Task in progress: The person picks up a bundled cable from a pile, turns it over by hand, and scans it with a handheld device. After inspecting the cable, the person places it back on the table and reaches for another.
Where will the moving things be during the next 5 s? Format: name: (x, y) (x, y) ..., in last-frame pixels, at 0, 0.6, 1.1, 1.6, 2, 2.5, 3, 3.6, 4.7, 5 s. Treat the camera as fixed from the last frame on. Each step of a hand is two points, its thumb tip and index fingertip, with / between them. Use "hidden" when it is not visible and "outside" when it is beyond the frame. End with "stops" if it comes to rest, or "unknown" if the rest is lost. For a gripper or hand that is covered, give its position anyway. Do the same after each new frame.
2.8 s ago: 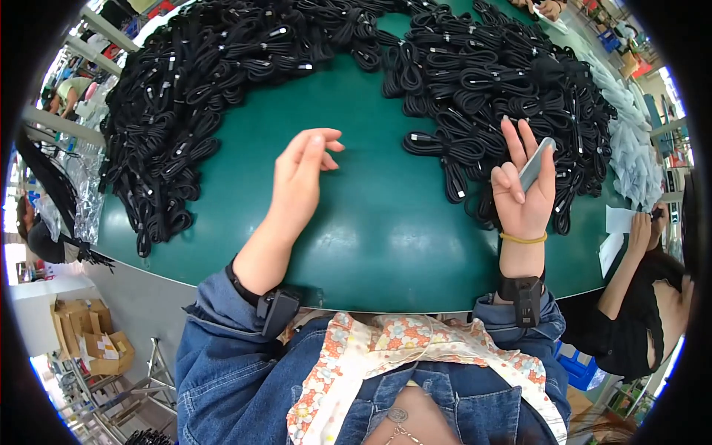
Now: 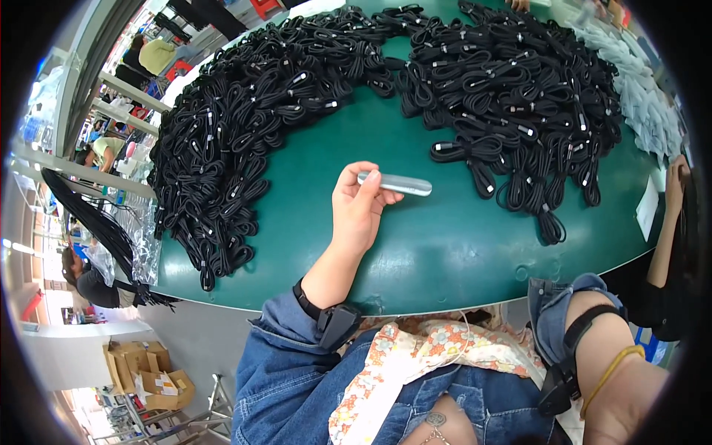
gray handheld tool: (395, 184) (385, 185) (402, 212) (398, 201) (404, 197) (411, 192) (408, 198) (402, 205) (413, 214) (451, 200)
bundled black cable: hidden hidden hidden hidden hidden (231, 155) (367, 201) (362, 208) (370, 217) (399, 209)
left hand: (372, 173)/(375, 167) (371, 177)/(372, 171) (391, 206)/(383, 193) (289, 137)/(281, 110) (266, 141)/(258, 122) (237, 147)/(225, 139) (358, 201)/(356, 189) (352, 203)/(351, 191) (352, 217)/(357, 198) (388, 206)/(394, 197)

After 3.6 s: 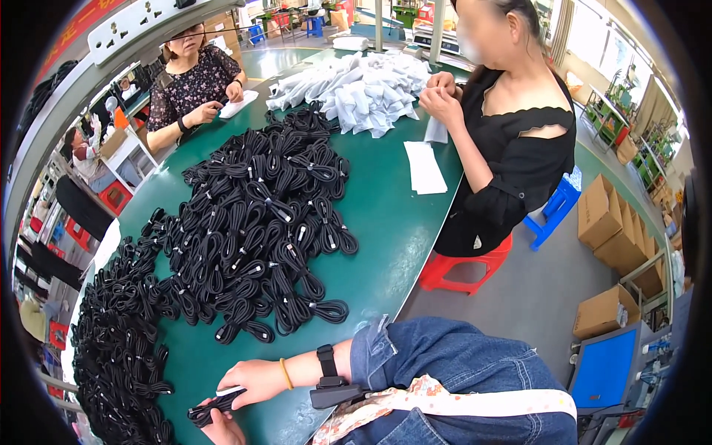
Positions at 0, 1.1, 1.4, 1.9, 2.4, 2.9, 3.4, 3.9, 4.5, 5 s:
gray handheld tool: (230, 390) (231, 397) (234, 378) (236, 369) (247, 362) (247, 308) (236, 333) (233, 345) (245, 299) (238, 338)
bundled black cable: (216, 407) (214, 416) (217, 404) (223, 396) (247, 396) hidden hidden hidden hidden hidden
bundled black cable: hidden hidden (154, 388) (154, 388) (154, 388) (155, 384) (207, 381) (219, 388) (191, 258) hidden
left hand: (211, 407)/(207, 398) (204, 423)/(203, 407) (205, 410)/(212, 397) (216, 403)/(215, 390) (181, 399)/(181, 391) (165, 380)/(161, 392) (214, 396)/(199, 377) (226, 408)/(195, 388) (155, 397)/(148, 389) (148, 374)/(127, 361)
right hand: (238, 405)/(226, 392) (233, 409)/(224, 402) (229, 388)/(228, 393) (230, 376)/(236, 382) (245, 374)/(246, 375) (235, 309)/(227, 300) (227, 342)/(214, 330) (229, 373)/(219, 356) (226, 304)/(219, 300) (230, 346)/(219, 342)

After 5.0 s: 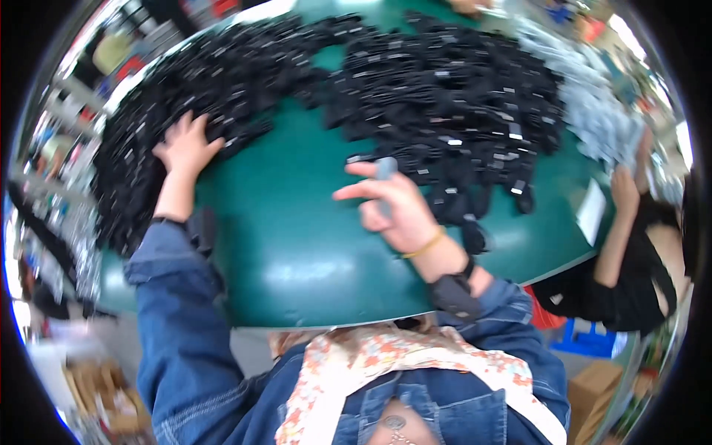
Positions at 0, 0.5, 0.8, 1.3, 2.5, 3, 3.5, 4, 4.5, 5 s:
gray handheld tool: (385, 184) (378, 199) (367, 207) (382, 215) (397, 189) (391, 199) (436, 168) (393, 202) (392, 196) (401, 170)
bundled black cable: hidden (205, 153) (280, 217) (307, 227) (332, 228) (336, 235) hidden hidden hidden hidden
bundled black cable: hidden (250, 211) (250, 211) (250, 211) (250, 211) (250, 211) (246, 206) (336, 240) (337, 239) (359, 191)
left hand: (215, 143)/(202, 117) (204, 171)/(198, 156) (309, 241)/(305, 206) (317, 243)/(308, 213) (328, 247)/(317, 218) (309, 255)/(304, 221) (246, 219)/(231, 212) (310, 233)/(335, 223) (314, 228)/(341, 224) (264, 222)/(258, 199)
right hand: (371, 183)/(355, 170) (365, 198)/(349, 194) (349, 220)/(336, 204) (353, 238)/(348, 194) (390, 184)/(375, 217) (366, 218)/(363, 215) (435, 146)/(409, 130) (373, 220)/(358, 186) (372, 210)/(361, 191) (387, 188)/(373, 184)

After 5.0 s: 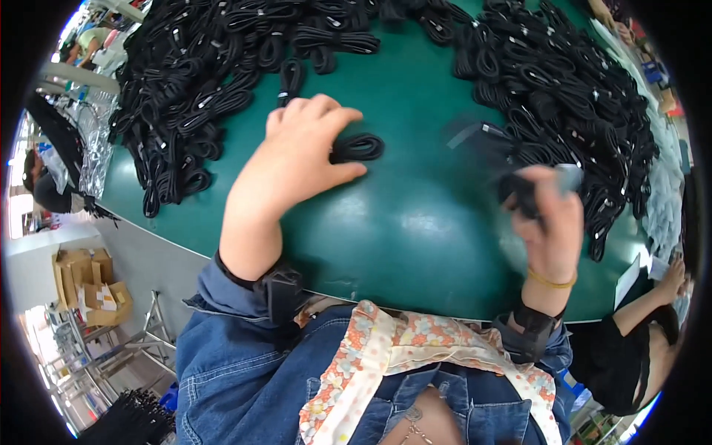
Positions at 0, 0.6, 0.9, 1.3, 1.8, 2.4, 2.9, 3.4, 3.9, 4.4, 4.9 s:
gray handheld tool: (565, 180) (549, 215) (566, 225) (498, 224) (565, 226) (568, 245) (504, 223) (582, 206) (553, 214) (552, 210) (567, 185)
bundled black cable: (339, 149) (477, 180) (486, 190) (441, 242) (486, 196) (495, 199) (446, 235) (592, 67) hidden hidden hidden
bundled black cable: (289, 87) (289, 87) (289, 87) (289, 87) (289, 87) (289, 87) (289, 87) (324, 96) (473, 186) (474, 185) (496, 189)
left hand: (369, 149)/(373, 117) (437, 204)/(458, 140) (440, 219)/(468, 159) (385, 136)/(400, 108) (456, 212)/(464, 169) (457, 206)/(481, 174) (388, 103)/(389, 81) (335, 113)/(317, 90) (417, 138)/(456, 164) (416, 133)/(457, 165) (361, 81)/(355, 61)
right hand: (542, 189)/(526, 173) (540, 216)/(523, 166) (546, 227)/(538, 173) (477, 233)/(470, 225) (529, 206)/(525, 191) (530, 214)/(538, 194) (481, 223)/(476, 209) (592, 182)/(575, 152) (545, 211)/(515, 181) (531, 205)/(516, 178) (515, 203)/(502, 189)

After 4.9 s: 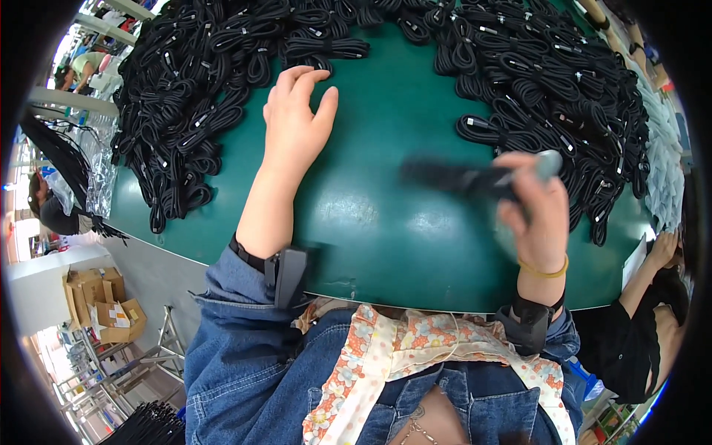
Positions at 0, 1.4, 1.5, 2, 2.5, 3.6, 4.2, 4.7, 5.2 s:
gray handheld tool: (545, 167) (525, 193) (524, 191) (516, 191) (540, 189) (574, 183) (528, 202) (531, 194) (525, 195)
bundled black cable: hidden hidden hidden hidden hidden (417, 182) (442, 180) (446, 195) (445, 188)
left hand: (331, 93)/(323, 75) (378, 132)/(395, 137) (378, 131)/(397, 134) (384, 152)/(396, 146) (402, 188)/(407, 167) (400, 193)/(406, 169) (423, 200)/(411, 134) (402, 148)/(422, 190) (393, 141)/(414, 190)
right hand: (494, 192)/(479, 180) (512, 195)/(491, 168) (512, 191)/(491, 170) (516, 180)/(487, 165) (519, 184)/(514, 149) (576, 163)/(563, 135) (485, 216)/(495, 160) (502, 202)/(490, 195) (514, 182)/(483, 174)

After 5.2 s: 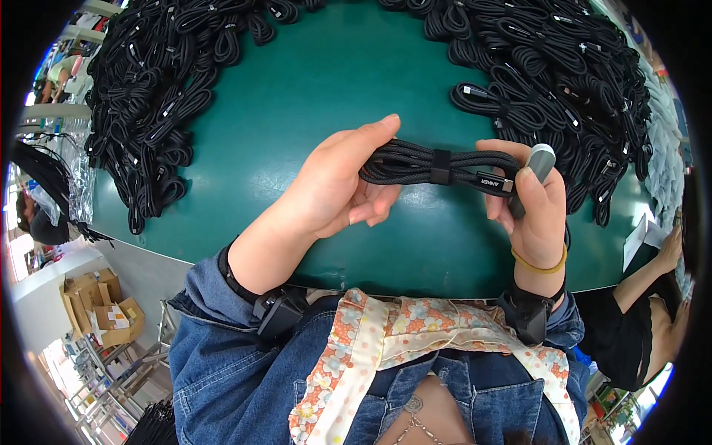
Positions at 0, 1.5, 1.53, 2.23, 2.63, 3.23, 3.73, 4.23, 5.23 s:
gray handheld tool: (533, 176) (533, 180) (537, 180) (545, 174) (545, 175) (523, 176) (576, 167) (550, 164) (552, 186)
bundled black cable: hidden (426, 128) (431, 129) (451, 141) (459, 153) (439, 208) hidden hidden hidden
bundled black cable: hidden hidden hidden hidden hidden hidden hidden (350, 92) (450, 148)
left hand: (377, 113)/(404, 170) (333, 97)/(359, 91) (340, 100)/(367, 95) (384, 117)/(398, 95) (405, 159)/(414, 122) (272, 73)/(271, 45) (231, 103)/(229, 74) (339, 111)/(345, 54) (381, 160)/(395, 91)
right hand: (521, 160)/(483, 149) (524, 167)/(499, 127) (524, 173)/(500, 127) (506, 170)/(498, 148) (531, 157)/(505, 160) (513, 181)/(495, 170) (579, 152)/(555, 114) (531, 160)/(516, 124) (510, 200)/(509, 134)

